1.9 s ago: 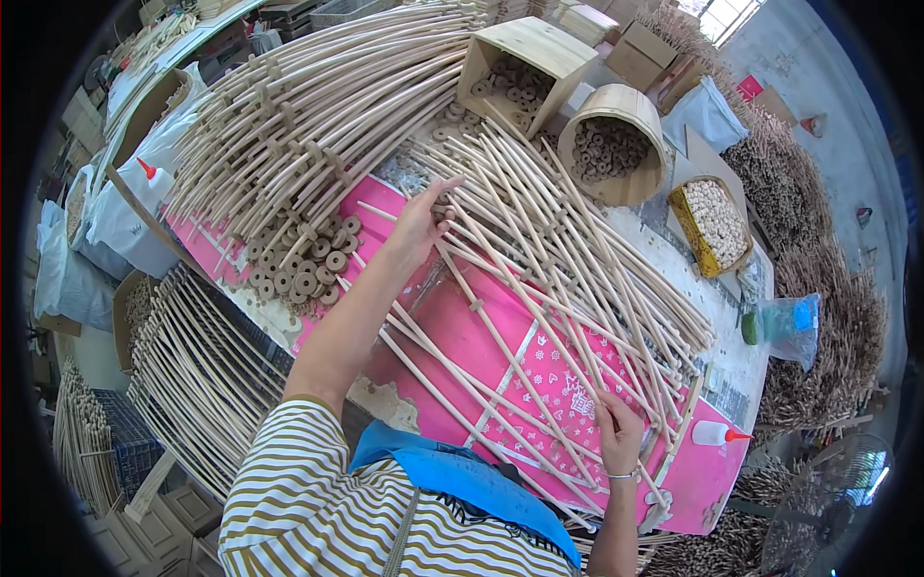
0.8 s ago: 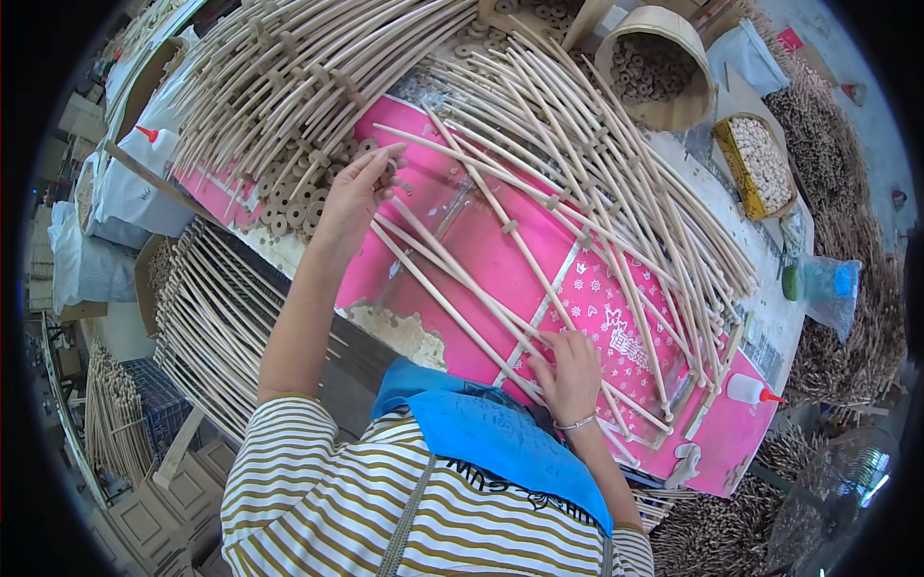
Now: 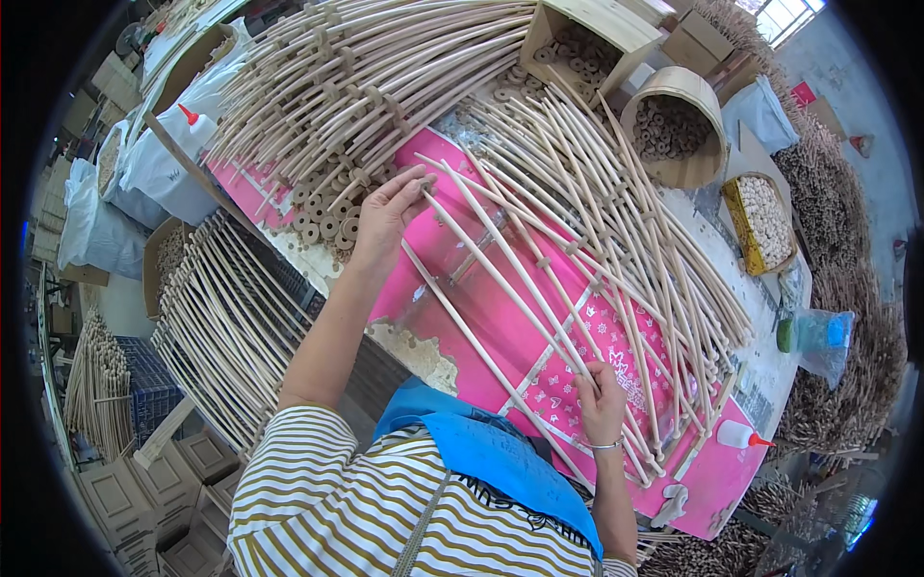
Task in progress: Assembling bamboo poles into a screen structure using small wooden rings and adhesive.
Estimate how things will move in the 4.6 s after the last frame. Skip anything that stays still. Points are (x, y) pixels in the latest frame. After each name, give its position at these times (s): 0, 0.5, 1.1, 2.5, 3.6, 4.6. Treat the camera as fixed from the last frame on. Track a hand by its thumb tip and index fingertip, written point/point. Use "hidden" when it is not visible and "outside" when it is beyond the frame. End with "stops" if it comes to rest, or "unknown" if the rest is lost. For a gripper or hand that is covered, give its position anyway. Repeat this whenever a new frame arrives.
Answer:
pair of bead-tipped poles: (531, 293) (606, 292) hidden hidden hidden hidden
pair of bead-tipped poles: (488, 364) (488, 364) (494, 351) (679, 428) (605, 494) (614, 334)
left hand: (414, 182)/(422, 168) (597, 295)/(591, 247) (348, 189)/(346, 170) (635, 144)/(638, 147) (585, 216)/(596, 211) (526, 172)/(540, 169)
right hand: (582, 377)/(586, 373) (632, 358)/(637, 354) (511, 403)/(528, 389) (617, 426)/(616, 423) (563, 465)/(566, 459) (608, 417)/(612, 400)

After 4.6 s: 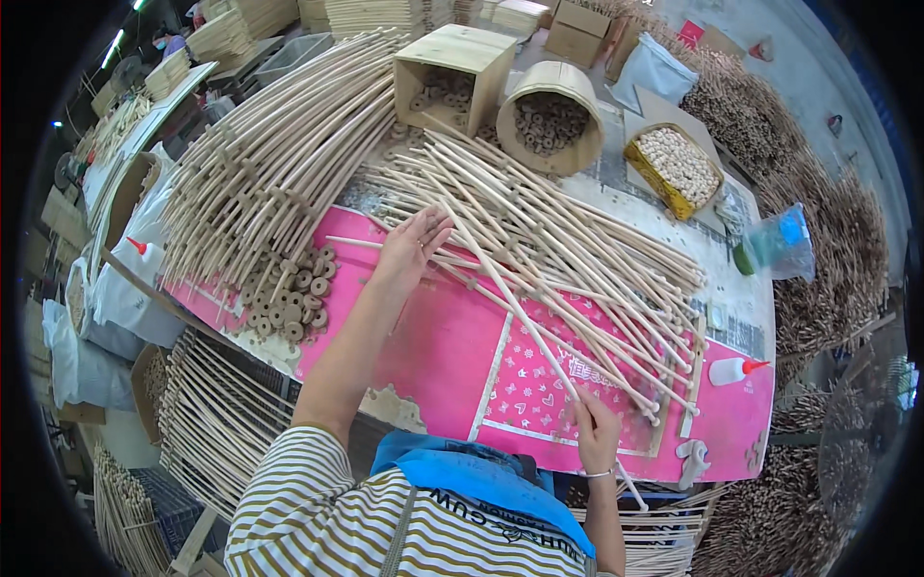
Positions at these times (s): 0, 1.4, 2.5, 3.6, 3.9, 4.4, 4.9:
bundle of bead-tipped poles with rings: hidden (553, 322) (556, 329) (532, 341) (537, 336) (518, 334) (523, 337)
large pile of bead-tipped poles: (534, 231) (529, 226) (566, 218) (547, 212) (544, 217) (532, 206) (533, 215)
left hand: (424, 216)/(437, 208) (532, 274)/(537, 256) (586, 245)/(619, 223) (528, 235)/(570, 191) (517, 255)/(559, 214) (541, 242)/(569, 195) (543, 255)/(569, 211)
right hand: (578, 404)/(577, 388) (525, 335)/(548, 288) (528, 338)/(559, 273) (541, 348)/(536, 318) (543, 344)/(546, 309) (525, 366)/(536, 319) (538, 361)/(540, 333)

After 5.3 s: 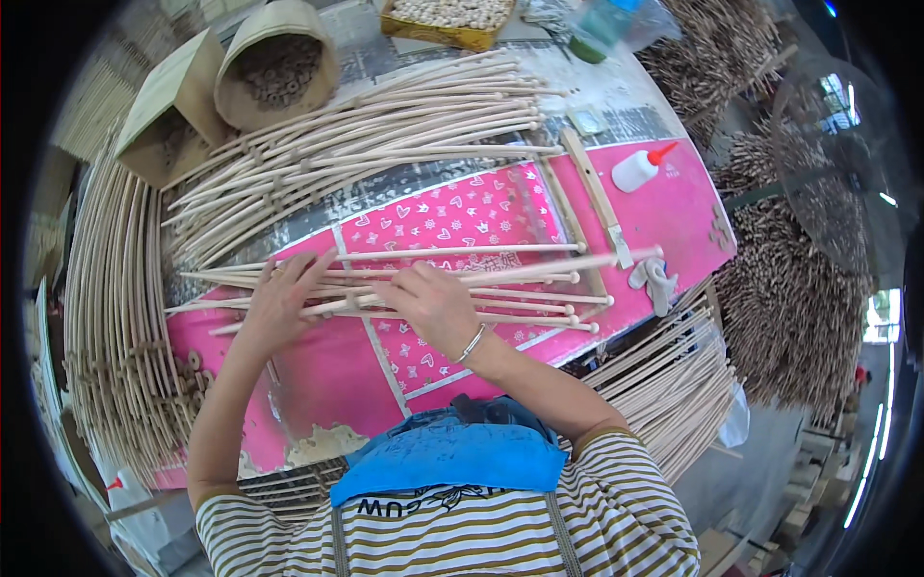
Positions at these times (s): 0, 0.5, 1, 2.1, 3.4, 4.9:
bundle of bead-tipped poles with rings: (397, 290) (420, 293) (414, 231) (411, 268) (409, 266) (421, 248)
left hand: (320, 324)/(333, 251) (297, 313)/(327, 262) (303, 300)/(309, 241) (315, 251)/(327, 235) (351, 241)/(361, 229) (331, 216)/(354, 193)
right hand: (400, 298)/(385, 283) (464, 333)/(461, 293) (466, 242)/(456, 230) (440, 338)/(432, 321) (464, 170)/(464, 139) (481, 184)/(480, 176)

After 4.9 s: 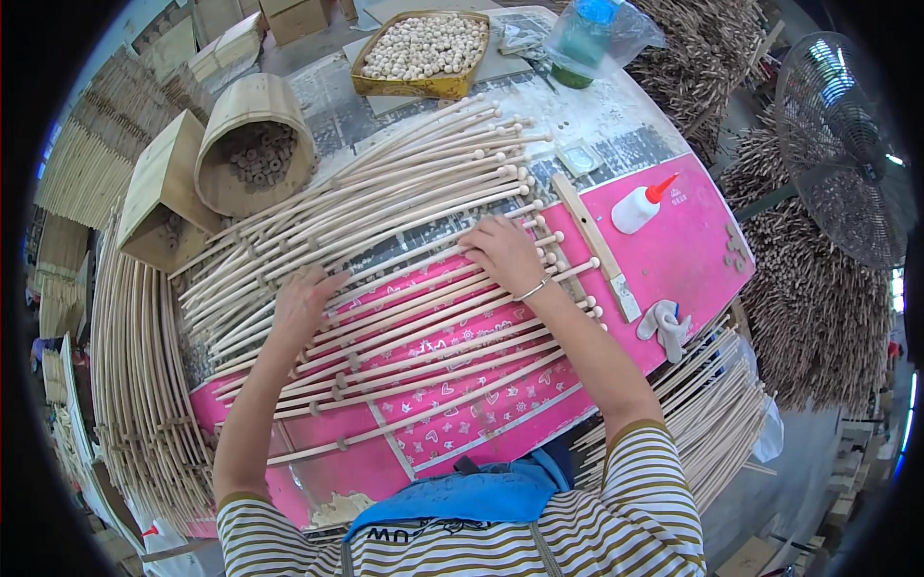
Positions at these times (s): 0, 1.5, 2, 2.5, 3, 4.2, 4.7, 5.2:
bundle of bead-tipped poles with rings: (419, 323) (431, 313) (435, 299) (435, 302) (432, 305) (432, 314) (432, 306) (431, 305)
left hand: (328, 298)/(347, 273) (412, 313)/(430, 295) (413, 294)/(428, 278) (426, 291)/(435, 273) (411, 359)/(421, 336) (410, 388)/(431, 365) (473, 364)/(494, 341) (475, 365)/(498, 344)
right hand: (473, 249)/(470, 241) (570, 274)/(571, 261) (579, 248)/(577, 237) (592, 245)/(592, 236) (597, 304)/(597, 295) (593, 342)/(590, 333) (611, 309)/(615, 302) (614, 308)/(613, 296)

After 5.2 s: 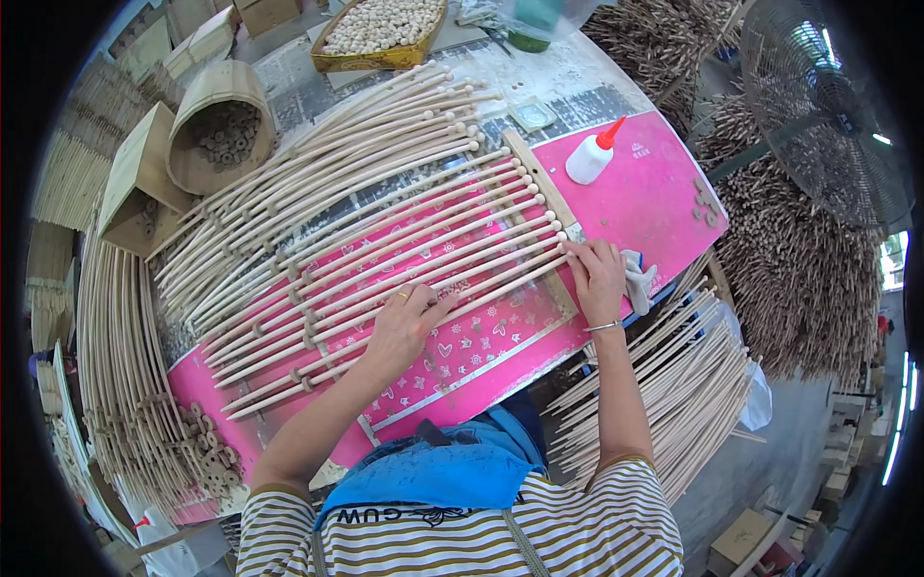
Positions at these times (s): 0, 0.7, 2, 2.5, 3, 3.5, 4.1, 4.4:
small bunch of bead-tipped poles: hidden (362, 181) (425, 353) (430, 353) (437, 352) (426, 341) stops
left hand: (430, 320)/(452, 296) (313, 216)/(318, 172) (368, 392)/(385, 354) (396, 415)/(401, 384) (380, 379)/(388, 360) (374, 360)/(381, 339) (387, 353)/(404, 330) (394, 352)/(411, 331)
right hand: (573, 258)/(570, 246) (429, 165)/(421, 146) (533, 317)/(510, 293) (563, 339)/(565, 310) (575, 328)/(578, 313) (586, 294)/(587, 280) (577, 282)/(582, 276) (579, 281)/(581, 274)

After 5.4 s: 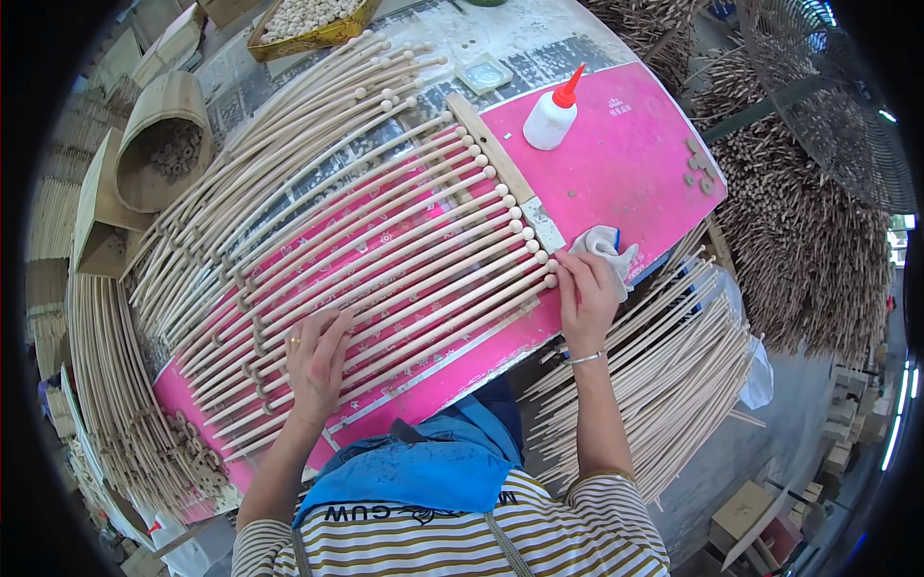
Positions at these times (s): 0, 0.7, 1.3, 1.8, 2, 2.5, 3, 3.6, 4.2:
white glue bottle with red nozzle: (550, 118) (550, 118) (556, 119) (490, 146) (482, 147) (473, 142) (468, 142) (458, 149) (465, 157)
small bunch of bead-tipped poles: (404, 343) (397, 361) stops
left hand: (344, 337)/(352, 311) (371, 284)/(373, 249) (345, 226)/(330, 190) stops
right hand: (562, 265)/(564, 252) (535, 217)/(540, 207) (532, 132)/(564, 108) (504, 174)/(515, 129) (500, 166)/(508, 128) (496, 153)/(504, 125) (491, 152)/(496, 125) (485, 157)/(485, 132) (494, 166)/(495, 141)

